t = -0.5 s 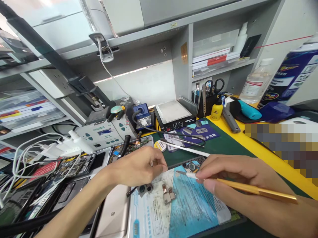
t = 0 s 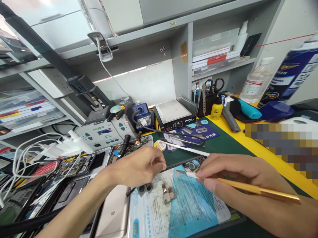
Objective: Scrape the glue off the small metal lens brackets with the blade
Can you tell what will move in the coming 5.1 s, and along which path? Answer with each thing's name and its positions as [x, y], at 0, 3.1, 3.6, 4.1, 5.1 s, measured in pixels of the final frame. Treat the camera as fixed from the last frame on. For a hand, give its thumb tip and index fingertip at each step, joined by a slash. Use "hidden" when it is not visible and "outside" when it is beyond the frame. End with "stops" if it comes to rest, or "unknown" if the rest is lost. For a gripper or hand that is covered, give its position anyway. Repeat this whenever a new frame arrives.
gold-handled craft knife: [240, 186] [239, 144] [222, 181] [225, 189] [229, 204]
right hand: [205, 180]/[196, 184] [201, 133]/[198, 139] [193, 191]/[197, 193] [194, 200]/[201, 213] [192, 226]/[195, 217]

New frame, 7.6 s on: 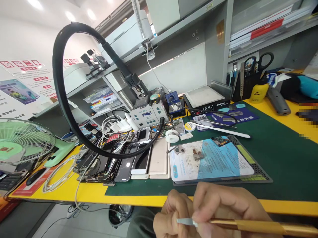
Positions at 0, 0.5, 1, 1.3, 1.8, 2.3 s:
gold-handled craft knife: hidden hidden [255, 210] [210, 199] [202, 185] [200, 190]
left hand: [176, 219]/[179, 231] [176, 222]/[178, 232] [176, 221]/[173, 233] [165, 229]/outside [160, 222]/outside [160, 217]/[165, 232]

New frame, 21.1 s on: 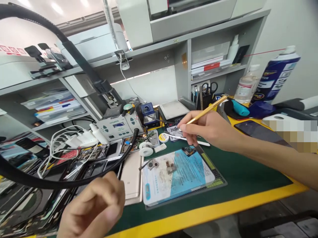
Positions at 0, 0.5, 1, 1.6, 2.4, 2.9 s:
gold-handled craft knife: [203, 113] [224, 117] [226, 130] [220, 137] [215, 149] [206, 162]
dual-lens camera module with black flex cable: [153, 165] [153, 165] [150, 165] [140, 161] [143, 163] [146, 164]
left hand: [112, 196]/[112, 204] [150, 168]/[151, 162] [143, 168]/[147, 165] [134, 165]/[137, 161] [135, 166]/[139, 161] [139, 168]/[142, 163]
right hand: [177, 128]/[182, 132] [192, 124]/[193, 127] [193, 135]/[193, 140] [191, 141]/[191, 145] [189, 151]/[189, 155] [189, 159]/[180, 158]

